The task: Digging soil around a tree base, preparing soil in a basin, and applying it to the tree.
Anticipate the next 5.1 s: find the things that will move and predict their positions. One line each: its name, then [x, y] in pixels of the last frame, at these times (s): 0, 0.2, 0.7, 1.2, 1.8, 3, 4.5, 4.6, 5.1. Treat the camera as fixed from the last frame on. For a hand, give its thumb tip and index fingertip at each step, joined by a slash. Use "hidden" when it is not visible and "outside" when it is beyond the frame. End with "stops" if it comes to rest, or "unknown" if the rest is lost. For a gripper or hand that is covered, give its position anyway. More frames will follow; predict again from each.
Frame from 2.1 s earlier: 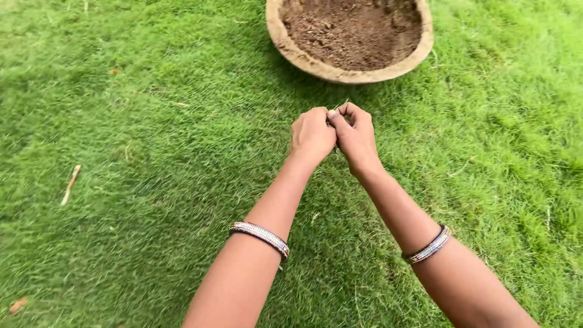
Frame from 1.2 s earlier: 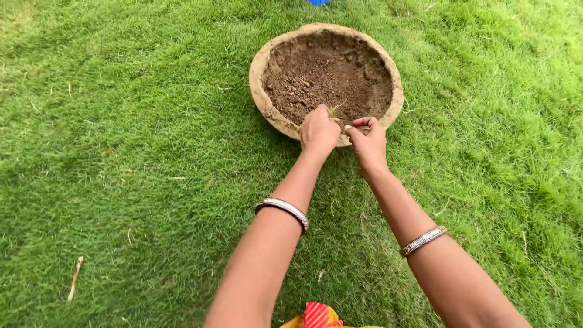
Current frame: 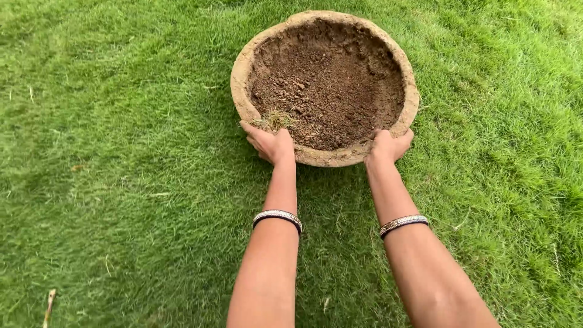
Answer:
round mud-caked basin: [324, 88] [325, 93] [321, 93] [232, 201] [218, 217] [243, 203] stops
small tuft of pulled grass: [276, 120] [274, 125] [272, 123] [207, 238] [188, 257] stops
left hand: [283, 135]/[238, 124] [282, 137]/[237, 126] [278, 133]/[231, 125] [229, 229]/[176, 239] [221, 244]/[172, 242] [236, 176]/[242, 168] [230, 158]/[248, 153] [219, 161]/[243, 153] [238, 176]/[225, 175]
right hand: [379, 134]/[402, 126] [381, 137]/[404, 131] [381, 133]/[402, 123] [324, 178]/[342, 160] [323, 198]/[349, 164] [249, 195]/[242, 181] [237, 159]/[242, 147] [234, 171]/[235, 160] [254, 175]/[257, 159]

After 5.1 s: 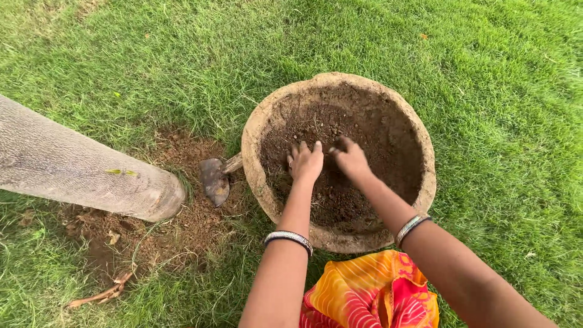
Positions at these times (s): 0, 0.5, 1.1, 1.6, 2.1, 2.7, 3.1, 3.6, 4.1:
small tuft of pulled grass: [281, 186] [281, 186] [281, 186] [281, 186] [281, 186] [281, 186] [337, 173] [345, 191] [341, 193]
left hand: [322, 141]/[303, 138] [330, 129]/[344, 132] [341, 132]/[334, 135] [314, 134]/[319, 134] [336, 111]/[343, 117] [327, 135]/[318, 109] [333, 190]/[328, 167] [327, 195]/[329, 176] [304, 188]/[306, 170]
right hand: [334, 148]/[339, 136] [342, 131]/[333, 138] [356, 131]/[359, 130] [328, 147]/[320, 139] [352, 114]/[342, 113] [332, 129]/[338, 106] [345, 183]/[327, 158] [353, 193]/[340, 171] [371, 195]/[366, 186]

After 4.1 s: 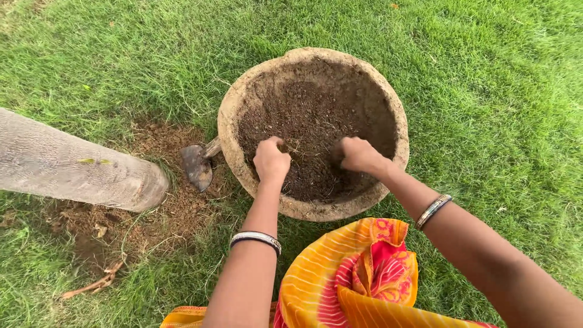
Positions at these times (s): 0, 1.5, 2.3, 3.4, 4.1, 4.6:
small tuft of pulled grass: [308, 151] [316, 145] [307, 142] [332, 169] [430, 106] [448, 158]
left hand: [281, 159]/[282, 142] [297, 164]/[296, 150] [287, 149]/[296, 133] [322, 173]/[324, 165] [416, 108]/[419, 104] [430, 140]/[440, 122]
right hand: [346, 162]/[340, 153] [335, 144]/[327, 133] [321, 144]/[310, 140] [333, 190]/[327, 166] [421, 118]/[427, 109] [445, 134]/[442, 116]

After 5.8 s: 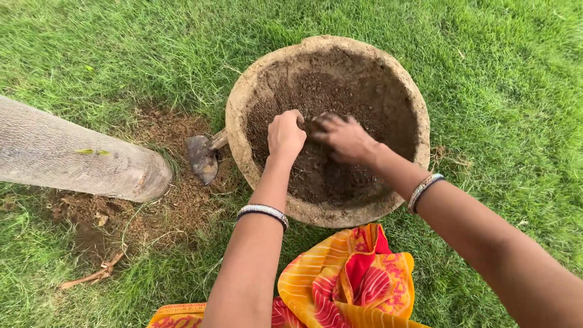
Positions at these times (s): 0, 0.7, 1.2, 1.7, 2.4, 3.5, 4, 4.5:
wooden-handled metal hand hoe: [205, 154] [205, 154] [205, 154] [205, 154] [205, 154] [205, 154] [205, 154] [219, 157]
left hand: [296, 132]/[300, 124] [311, 116]/[320, 107] [287, 121]/[294, 111] [298, 135]/[288, 109] [316, 145]/[313, 126] [324, 140]/[323, 120] [274, 127]/[283, 114] [223, 163]/[217, 158]
right hand: [336, 153]/[312, 133] [354, 114]/[342, 94] [333, 132]/[315, 124] [328, 125]/[308, 116] [342, 107]/[330, 93] [341, 137]/[331, 115] [302, 128]/[289, 111] [238, 154]/[238, 154]

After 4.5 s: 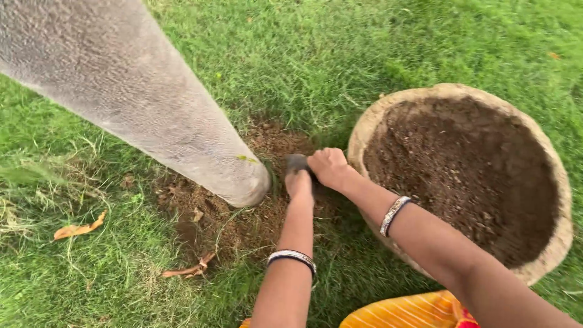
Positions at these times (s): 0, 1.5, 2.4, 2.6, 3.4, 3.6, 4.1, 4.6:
wooden-handled metal hand hoe: [302, 167] [412, 90] [580, 206] [577, 221] [577, 221] [577, 221] [577, 221] hidden
double handful of dark soil: hidden hidden hidden hidden [407, 153] [421, 158] [338, 133] [291, 193]
left hand: [303, 173]/[296, 166] [420, 103]/[424, 87] outside [510, 165]/[515, 152] [407, 154]/[400, 143] [412, 148]/[411, 143] [332, 131]/[328, 118] [269, 202]/[264, 194]
right hand: [322, 169]/[322, 169] [426, 110]/[432, 101] outside [542, 168]/[546, 151] [417, 150]/[412, 142] [436, 145]/[422, 141] [357, 117]/[342, 116] [295, 166]/[303, 158]

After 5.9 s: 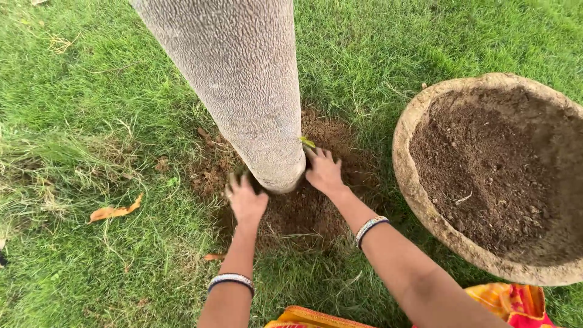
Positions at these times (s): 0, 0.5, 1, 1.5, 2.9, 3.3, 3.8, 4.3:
double handful of dark soil: [296, 205] [301, 199] [292, 220] [288, 209] hidden hidden hidden hidden
left hand: [259, 193]/[239, 175] [295, 220]/[298, 204] [285, 232]/[275, 204] [235, 162]/[229, 155] [295, 212]/[296, 206] [297, 212]/[302, 201] [310, 202]/[312, 194] [302, 192]/[298, 186]
right hand: [314, 171]/[311, 145] [311, 205]/[304, 184] [304, 237]/[293, 216] [288, 137]/[285, 123] [319, 206]/[311, 196] [320, 206]/[311, 199] [323, 205]/[319, 194] [312, 205]/[310, 190]

